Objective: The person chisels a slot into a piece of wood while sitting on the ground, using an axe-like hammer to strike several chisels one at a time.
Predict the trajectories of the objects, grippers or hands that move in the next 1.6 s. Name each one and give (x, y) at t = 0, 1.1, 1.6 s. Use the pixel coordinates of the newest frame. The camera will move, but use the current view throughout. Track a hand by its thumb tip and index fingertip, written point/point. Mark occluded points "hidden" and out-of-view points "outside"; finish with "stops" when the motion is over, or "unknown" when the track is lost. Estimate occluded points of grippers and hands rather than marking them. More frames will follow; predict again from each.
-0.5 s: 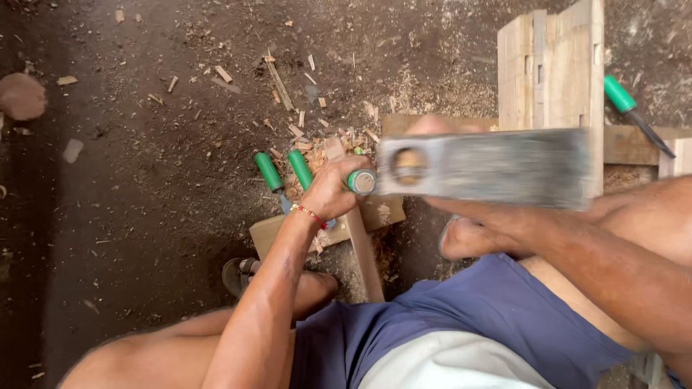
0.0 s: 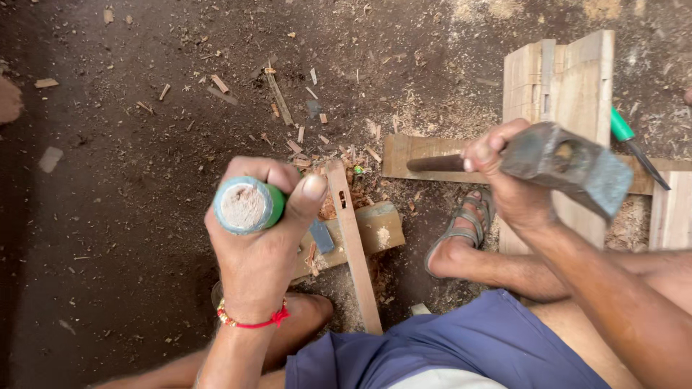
axe-like hammer with dark handle: (551, 164) (574, 132) (581, 134)
green-handled chisel: (252, 205) (390, 182) (397, 188)
left hand: (314, 185)/(285, 191) (419, 201)/(401, 177) (411, 206)/(409, 180)
right hand: (480, 146)/(492, 146) (504, 125)/(522, 136) (503, 126)/(520, 133)

